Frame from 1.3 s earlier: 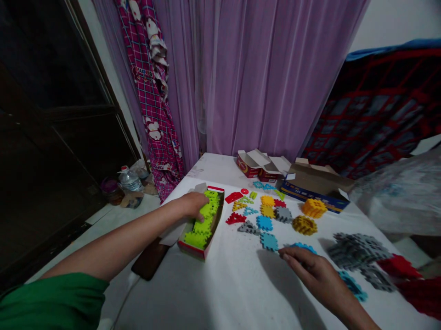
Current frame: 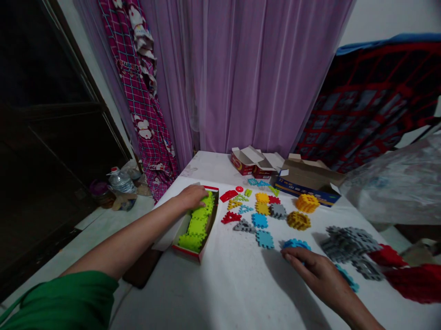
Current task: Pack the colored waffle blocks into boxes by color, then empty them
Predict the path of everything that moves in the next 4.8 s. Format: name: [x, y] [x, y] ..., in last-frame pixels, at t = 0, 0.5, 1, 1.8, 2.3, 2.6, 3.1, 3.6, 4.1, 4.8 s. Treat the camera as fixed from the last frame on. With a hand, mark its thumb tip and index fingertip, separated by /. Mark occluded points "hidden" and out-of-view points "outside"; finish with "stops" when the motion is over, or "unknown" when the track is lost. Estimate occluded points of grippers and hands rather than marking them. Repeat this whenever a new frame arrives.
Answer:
lime green open triangle piece: [242, 198] [242, 198] [242, 198] [247, 192] [202, 216] [193, 225] hidden hidden hidden hidden
left hand: [204, 207]/[207, 199] [203, 205]/[206, 199] [242, 199]/[242, 196] [251, 193]/[249, 188] [205, 217]/[201, 215] [199, 228]/[194, 224] [197, 230]/[195, 227] [196, 230]/[197, 229] [198, 221]/[198, 218] [198, 205]/[195, 205]
right hand: [286, 256]/[279, 255] [290, 255]/[284, 252] [329, 226]/[318, 225] [352, 228]/[339, 225] [327, 232]/[317, 226] [319, 234]/[310, 229] [321, 233]/[314, 228] [324, 233]/[314, 229] [327, 235]/[317, 230] [328, 235]/[317, 230]

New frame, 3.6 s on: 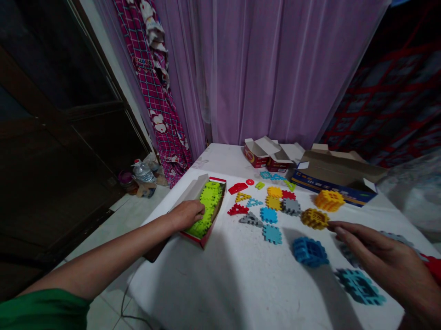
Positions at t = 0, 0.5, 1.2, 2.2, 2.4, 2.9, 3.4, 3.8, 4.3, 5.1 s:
red cardboard box of lime green blocks: [205, 210] [205, 210] [205, 212] [208, 214] [207, 213] [208, 213] [208, 213] [207, 214] [207, 214] [214, 200]
left hand: [201, 218]/[202, 217] [202, 209]/[203, 207] [204, 195]/[203, 195] [217, 201]/[218, 197] [218, 196]/[221, 193] [222, 198]/[226, 196] [221, 208]/[217, 197] [226, 207]/[225, 195] [226, 192]/[225, 189] [292, 185]/[292, 180]
right hand: [339, 234]/[329, 228] [342, 236]/[333, 229] [343, 236]/[332, 230] [351, 237]/[339, 230] [353, 236]/[341, 229] [351, 236]/[338, 228] [350, 236]/[338, 229] [354, 237]/[341, 230] [371, 235]/[356, 229] [405, 232]/[383, 228]

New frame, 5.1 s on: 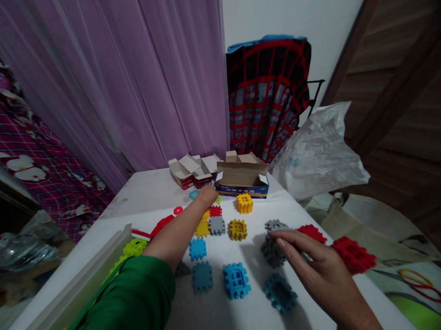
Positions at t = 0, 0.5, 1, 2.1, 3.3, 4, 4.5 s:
lime green triangular waffle piece: [218, 199] [215, 196] [101, 289] hidden hidden hidden hidden
small lime green rectangular piece: [185, 217] [185, 217] [185, 217] [185, 217] [91, 278] [106, 267] hidden
left hand: [219, 201]/[218, 194] [213, 197]/[212, 193] [96, 293]/[93, 292] [123, 237]/[126, 236] [92, 290]/[91, 281] [110, 277]/[105, 267] [95, 277]/[92, 270]
right hand: [279, 241]/[269, 239] [279, 246]/[270, 240] [251, 267]/[245, 255] [262, 266]/[256, 251] [250, 276]/[244, 257] [247, 294]/[242, 271] [258, 288]/[251, 266]

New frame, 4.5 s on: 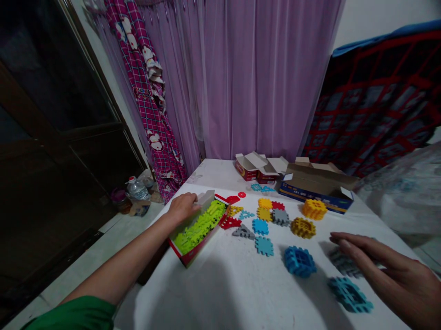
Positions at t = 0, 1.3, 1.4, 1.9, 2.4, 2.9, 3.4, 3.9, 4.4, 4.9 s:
left hand: [200, 207]/[196, 204] [213, 215]/[211, 209] [211, 214]/[210, 209] [210, 214]/[208, 208] [177, 238]/[183, 237] [181, 235]/[182, 238] [183, 237]/[184, 237] [181, 226]/[181, 226] [170, 214]/[169, 217] [159, 219]/[159, 217]
right hand: [341, 248]/[331, 239] [332, 250]/[322, 241] [335, 249]/[322, 241] [338, 249]/[325, 241] [335, 249]/[322, 241] [335, 252]/[326, 239] [336, 252]/[326, 240] [339, 253]/[328, 241] [327, 252]/[318, 241] [258, 212]/[254, 209]

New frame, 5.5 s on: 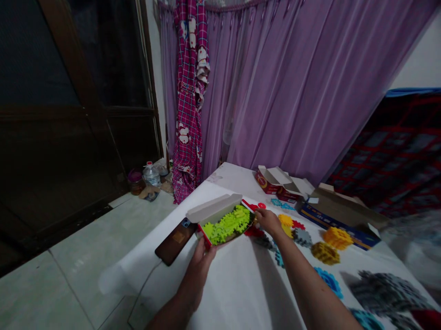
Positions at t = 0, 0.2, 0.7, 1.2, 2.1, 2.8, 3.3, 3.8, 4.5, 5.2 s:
left hand: [215, 247]/[212, 231] [211, 234]/[209, 223] [202, 216]/[198, 205] [203, 216]/[198, 203] [218, 220]/[216, 227] [220, 223]/[221, 221] [222, 223]/[222, 220] [221, 221]/[221, 216] [218, 222]/[219, 217] [212, 226]/[215, 216]
right hand: [257, 212]/[253, 211] [259, 217]/[256, 217] [260, 219]/[257, 221] [255, 215]/[251, 214] [241, 219]/[242, 227] [240, 219]/[238, 226] [236, 220]/[235, 224] [236, 218]/[236, 222] [238, 219]/[234, 220] [234, 222]/[237, 226]

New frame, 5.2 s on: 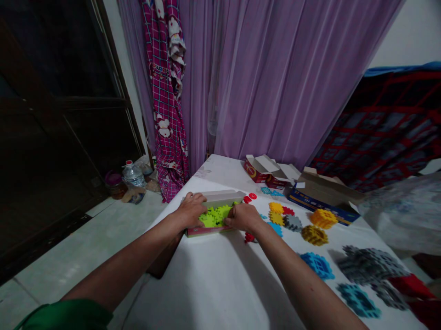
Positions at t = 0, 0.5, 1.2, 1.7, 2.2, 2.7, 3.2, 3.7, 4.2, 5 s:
left hand: [203, 227]/[206, 215] [204, 228]/[206, 216] [202, 228]/[207, 213] [203, 228]/[208, 210] [206, 219]/[207, 210] [215, 207]/[213, 200] [213, 206]/[213, 200] [213, 205]/[213, 200] [213, 203]/[214, 200] [214, 193]/[215, 193]
right hand: [227, 220]/[230, 223] [223, 225]/[225, 221] [229, 223]/[223, 211] [226, 219]/[224, 209] [225, 219]/[224, 209] [232, 205]/[231, 205] [238, 209]/[236, 209] [225, 212]/[221, 213] [225, 213]/[222, 214] [229, 201]/[223, 193]

